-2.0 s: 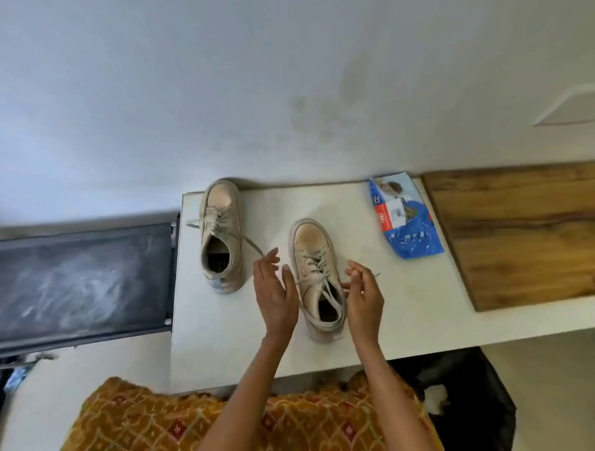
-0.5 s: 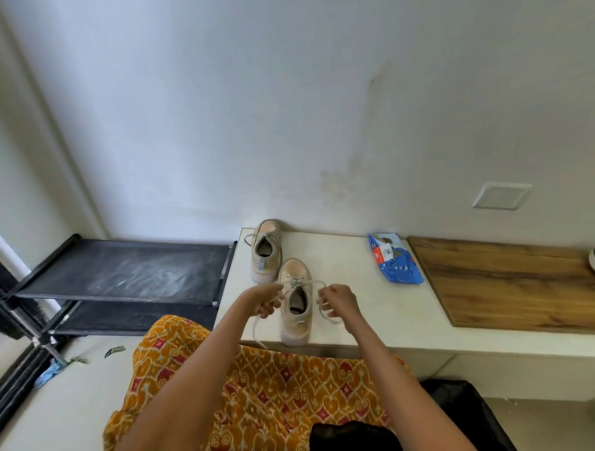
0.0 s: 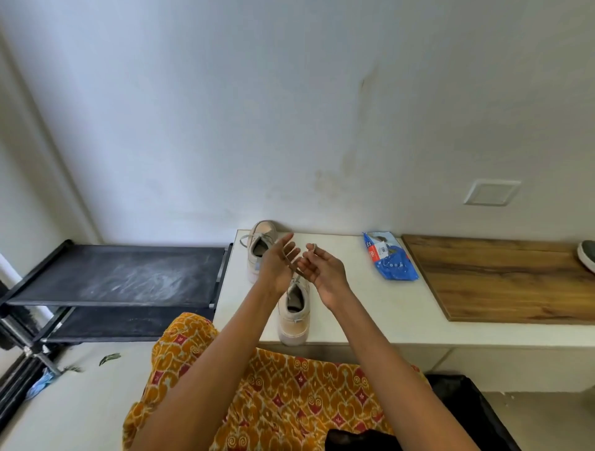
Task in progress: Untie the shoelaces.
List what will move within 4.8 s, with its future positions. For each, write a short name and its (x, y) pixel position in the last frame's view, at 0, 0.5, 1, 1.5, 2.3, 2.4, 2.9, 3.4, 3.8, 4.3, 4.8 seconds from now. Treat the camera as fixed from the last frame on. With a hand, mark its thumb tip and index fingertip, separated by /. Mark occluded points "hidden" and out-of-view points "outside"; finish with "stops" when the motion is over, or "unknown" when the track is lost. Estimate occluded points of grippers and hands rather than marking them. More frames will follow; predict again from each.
left hand: (285, 241)/(294, 238) (294, 292)/(297, 298) (283, 290)/(283, 293) (286, 290)/(290, 299) (291, 290)/(288, 298) (289, 295)/(290, 305) (298, 299)/(295, 301) (291, 298)/(283, 297) (286, 300)/(293, 303) (283, 298)/(291, 295) (305, 272)/(303, 267)
right hand: (306, 254)/(304, 248) (308, 289)/(307, 288) (310, 276)/(304, 276) (313, 278)/(309, 277) (290, 307)/(294, 313) (293, 305)/(294, 311) (302, 291)/(293, 292) (303, 294)/(308, 294) (301, 288)/(307, 297) (299, 298)/(306, 288) (312, 272)/(311, 270)

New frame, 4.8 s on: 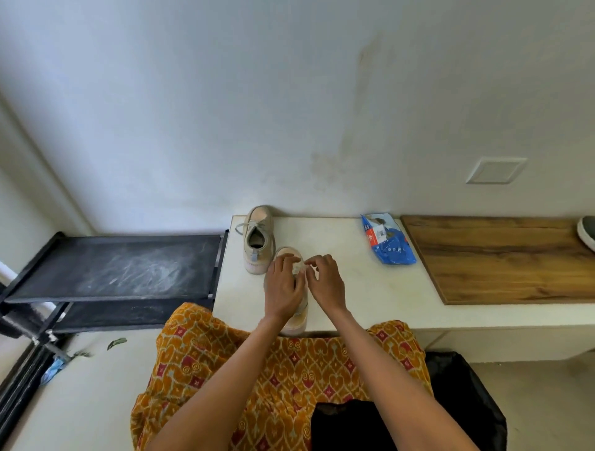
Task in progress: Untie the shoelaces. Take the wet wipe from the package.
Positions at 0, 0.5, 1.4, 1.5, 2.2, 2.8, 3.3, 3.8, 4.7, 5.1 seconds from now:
beige lace-up sneaker: (294, 288) (285, 277) stops
blue wet wipe package: (388, 239) (388, 229) (386, 239) (387, 240) (385, 246) (379, 245) (380, 250) (378, 252) (379, 252) (382, 244)
off-white wet wipe: hidden hidden hidden hidden (385, 240) (380, 240) (376, 233) (381, 220) (383, 217) (365, 221)
left hand: (302, 269)/(299, 262) (380, 236)/(372, 228) (389, 242)/(380, 223) (389, 243)/(384, 224) (384, 263)/(373, 249) (378, 228)/(378, 229) (370, 222)/(372, 225) (376, 203)/(379, 204) (384, 205)/(383, 210) (362, 211)/(361, 216)
right hand: (308, 265)/(308, 263) (389, 232)/(390, 229) (392, 229)/(391, 234) (392, 231)/(391, 235) (391, 234)/(390, 237) (384, 235)/(387, 235) (382, 246)/(384, 242) (379, 243)/(381, 244) (379, 239)/(383, 242) (369, 240)/(379, 242)

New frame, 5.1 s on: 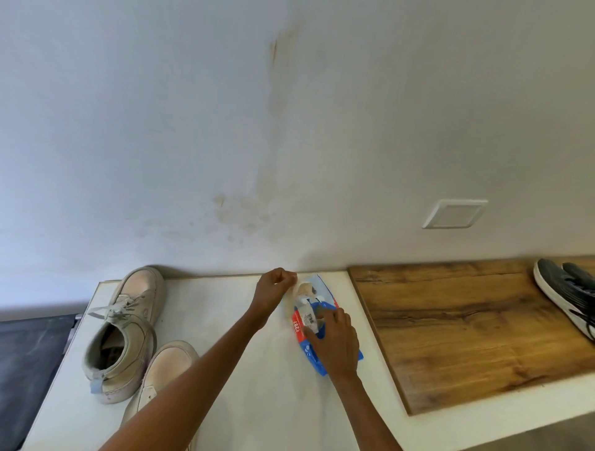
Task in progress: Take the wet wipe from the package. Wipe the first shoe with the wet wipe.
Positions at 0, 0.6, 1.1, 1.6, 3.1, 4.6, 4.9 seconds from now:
beige lace-up sneaker: (165, 379) (165, 379) (165, 379) (165, 379) (193, 426) (204, 403) (204, 402)
blue wet wipe package: (322, 325) (335, 305) stops
off-white wet wipe: (297, 291) (289, 301) (266, 355) (217, 384) (234, 412) (209, 423) (226, 410)
left hand: (293, 277)/(292, 286) (287, 289)/(283, 286) (260, 321)/(255, 314) (207, 378)/(207, 378) (159, 442)/(175, 420) outside/(172, 432) outside/(170, 428)
right hand: (304, 319)/(318, 319) (319, 297)/(331, 294) (260, 349)/(268, 329) (219, 381)/(216, 400) (230, 420)/(241, 400) (209, 413)/(206, 401) (227, 419)/(223, 410)

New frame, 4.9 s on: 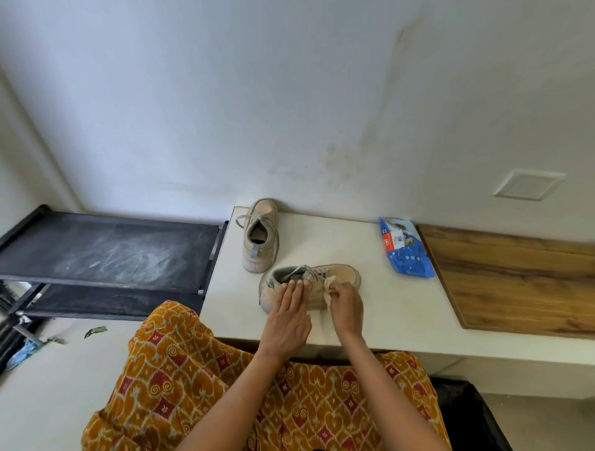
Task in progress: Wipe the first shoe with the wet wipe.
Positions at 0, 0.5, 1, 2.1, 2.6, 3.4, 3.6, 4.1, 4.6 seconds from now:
off-white wet wipe: (329, 288) (331, 279) (324, 274) (343, 276) (347, 273) (342, 271) (346, 271) (356, 263) (343, 265)
left hand: (308, 316)/(301, 283) (309, 317)/(303, 282) (301, 313)/(300, 279) (296, 306)/(297, 271) stops
right hand: (333, 290)/(328, 287) (332, 271)/(331, 267) (323, 275)/(318, 269) (345, 292)/(341, 278) (342, 292)/(342, 278) (337, 278)/(339, 281) (340, 279)/(343, 282) (350, 267)/(353, 267) (342, 261)/(347, 258)

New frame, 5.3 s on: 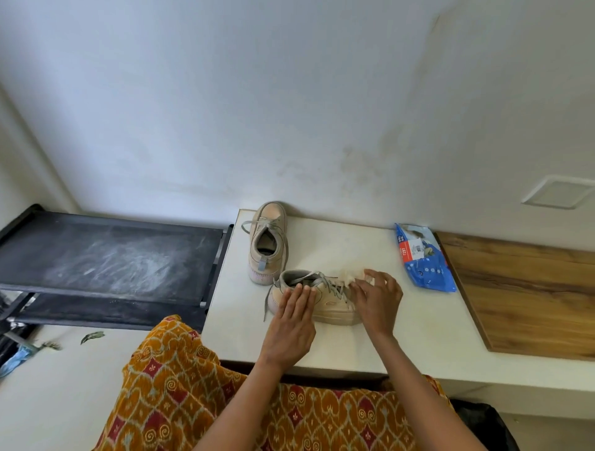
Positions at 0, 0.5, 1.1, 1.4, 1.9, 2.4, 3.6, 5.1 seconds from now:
off-white wet wipe: (351, 281) (337, 274) (346, 276) (362, 283) (369, 283) (362, 281) (377, 297) (358, 306)
right hand: (354, 287)/(356, 287) (347, 275)/(345, 274) (353, 281)/(351, 274) (373, 302)/(369, 300) (376, 287)/(369, 280) (367, 288)/(360, 288) (386, 301)/(383, 296) (356, 315)/(357, 300)

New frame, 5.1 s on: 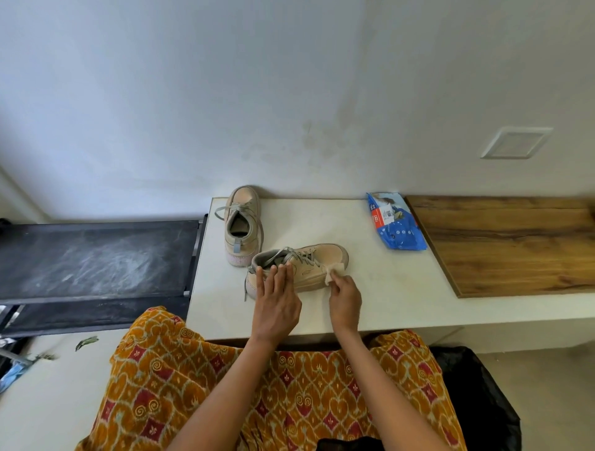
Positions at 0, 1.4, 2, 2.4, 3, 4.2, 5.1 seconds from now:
beige lace-up sneaker: (299, 269) (306, 268) (305, 271) (306, 270) (316, 266) (310, 265) (308, 253)
off-white wet wipe: (334, 273) (322, 268) (332, 259) (318, 281) (333, 277) (330, 286) (323, 269)
left hand: (294, 296)/(286, 267) (294, 297)/(303, 278) (288, 292)/(291, 278) (285, 301)/(294, 279) (306, 306)/(314, 283) (308, 306)/(315, 284) (318, 289)/(321, 277)
right hand: (333, 282)/(332, 268) (329, 262)/(326, 255) (344, 251)/(338, 251) (319, 277)/(316, 273) (335, 273)/(333, 268) (334, 280)/(332, 275) (326, 273)/(323, 266)

